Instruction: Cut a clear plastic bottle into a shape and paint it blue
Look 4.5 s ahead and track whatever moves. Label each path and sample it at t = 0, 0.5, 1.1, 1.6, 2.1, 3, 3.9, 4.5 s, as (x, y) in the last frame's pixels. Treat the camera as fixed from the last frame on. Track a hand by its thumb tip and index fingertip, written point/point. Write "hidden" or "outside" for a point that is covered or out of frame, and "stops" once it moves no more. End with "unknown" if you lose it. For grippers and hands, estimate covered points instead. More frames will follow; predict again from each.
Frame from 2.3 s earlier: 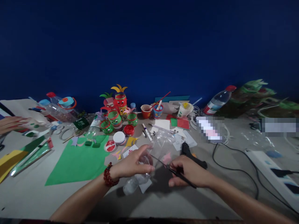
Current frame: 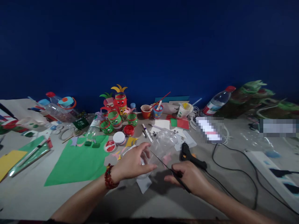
clear plastic bottle: (153, 156) (152, 157) (154, 154) (153, 156) (155, 154) (152, 159) (154, 157) (137, 138)
black-handled scissors: (172, 172) (173, 173) (176, 172) (175, 171) (175, 170) (175, 169) (179, 176) (204, 162)
left hand: (155, 167)/(151, 146) (154, 171)/(155, 158) (154, 167)/(151, 152) (149, 167)/(156, 150) (150, 164)/(154, 151) (151, 165)/(156, 156) (150, 167)/(151, 153) (137, 158)/(135, 138)
right hand: (163, 177)/(182, 179) (163, 183)/(180, 179) (167, 178)/(188, 181) (167, 184)/(184, 179) (167, 181)/(182, 176) (168, 183)/(184, 176) (170, 185)/(191, 184) (191, 170)/(198, 168)

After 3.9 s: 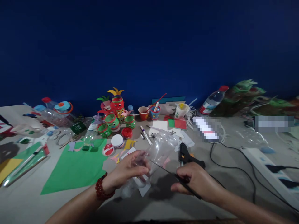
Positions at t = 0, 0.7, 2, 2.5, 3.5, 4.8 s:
clear plastic bottle: (152, 159) (135, 141) (154, 155) (156, 154) (145, 156) (160, 171)
black-handled scissors: (178, 177) (201, 162) (180, 144) (174, 140) (175, 155) (192, 147)
left hand: (148, 169)/(149, 155) (135, 161)/(133, 140) (148, 163)/(145, 146) (151, 171)/(149, 149) (122, 160)/(123, 136) (154, 195)/(154, 175)
right hand: (168, 187)/(190, 185) (189, 170)/(196, 168) (169, 149)/(169, 141) (162, 146)/(163, 139) (164, 168)/(163, 153) (178, 150)/(179, 146)

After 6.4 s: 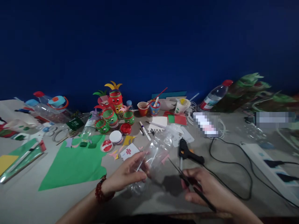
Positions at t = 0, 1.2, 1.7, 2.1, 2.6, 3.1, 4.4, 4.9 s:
clear plastic bottle: (151, 161) (159, 168) (158, 161) (156, 158) (156, 159) (155, 162) (160, 156) (159, 146)
black-handled scissors: (186, 179) (180, 188) (174, 179) (172, 175) (174, 178) (174, 179) (189, 131) (181, 118)
left hand: (147, 176)/(151, 153) (156, 186)/(156, 161) (154, 178)/(154, 157) (152, 173)/(152, 154) (150, 172)/(149, 153) (150, 176)/(152, 157) (156, 173)/(154, 154) (156, 158)/(152, 149)
right hand: (183, 198)/(188, 190) (170, 204)/(180, 194) (166, 189)/(183, 188) (164, 183)/(183, 186) (164, 183)/(185, 184) (165, 190)/(184, 189) (177, 131)/(178, 131) (168, 123)/(170, 118)

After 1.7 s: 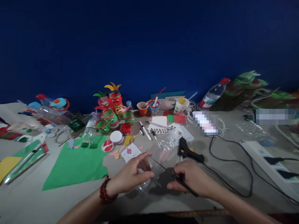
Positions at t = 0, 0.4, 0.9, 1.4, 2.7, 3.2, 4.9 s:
clear plastic bottle: (157, 159) (155, 156) (155, 157) (154, 159) (158, 154) (157, 144) (145, 151)
black-handled scissors: (173, 176) (171, 172) (173, 175) (174, 176) (187, 128) (179, 116) (152, 143)
left hand: (153, 175)/(153, 155) (152, 170)/(151, 153) (150, 170)/(149, 151) (150, 174)/(151, 155) (155, 170)/(153, 152) (155, 155)/(152, 147) unknown
right hand: (165, 186)/(182, 185) (163, 180)/(182, 183) (164, 180)/(185, 181) (165, 187)/(183, 186) (174, 128)/(176, 129) (165, 121)/(168, 117) (151, 143)/(149, 130)

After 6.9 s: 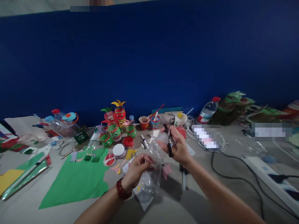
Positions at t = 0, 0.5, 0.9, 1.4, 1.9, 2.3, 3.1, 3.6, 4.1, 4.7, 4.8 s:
clear plastic bottle: (151, 167) (150, 167) (150, 159) (156, 158) (148, 157) (146, 159) (152, 167) (151, 167) (147, 170) (151, 182) (152, 184)
black-handled scissors: (169, 138) (162, 173) (164, 182) (169, 181) (156, 191) (175, 168) (175, 171) (174, 168) (178, 186) (174, 187) (173, 187)
left hand: (154, 162)/(150, 164) (151, 158)/(149, 158) (146, 149)/(144, 146) (140, 144)/(145, 142) (147, 157)/(139, 136) (146, 181)/(135, 137) (154, 213)/(140, 147) (151, 196)/(143, 147) (142, 207)/(140, 149) unknown
right hand: (158, 142)/(161, 133) (159, 163)/(156, 155) (157, 174)/(155, 168) (159, 180)/(159, 170) (152, 184)/(151, 179) (166, 180)/(160, 167) (161, 179)/(158, 161) (162, 180)/(157, 163) (181, 206)/(179, 202) (178, 211)/(176, 206) (178, 211)/(177, 207)

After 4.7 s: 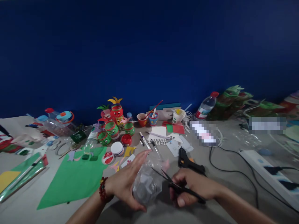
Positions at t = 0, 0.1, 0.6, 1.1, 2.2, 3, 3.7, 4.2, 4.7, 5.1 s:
clear plastic bottle: (149, 179) (150, 182) (153, 185) (153, 185) (150, 184) (148, 174) (147, 183) (144, 180) (142, 178) (140, 177)
black-handled scissors: (172, 183) (171, 184) (173, 185) (173, 186) (173, 187) (173, 181) (170, 180) (167, 178) (165, 177) (163, 176)
right hand: (177, 208)/(174, 202) (176, 208)/(175, 202) (176, 205)/(179, 205) (176, 202)/(185, 205) (169, 201)/(185, 204) (167, 192)/(181, 195) (162, 195)/(175, 194) (160, 187)/(173, 193) (157, 185)/(171, 190) (156, 183)/(168, 190)

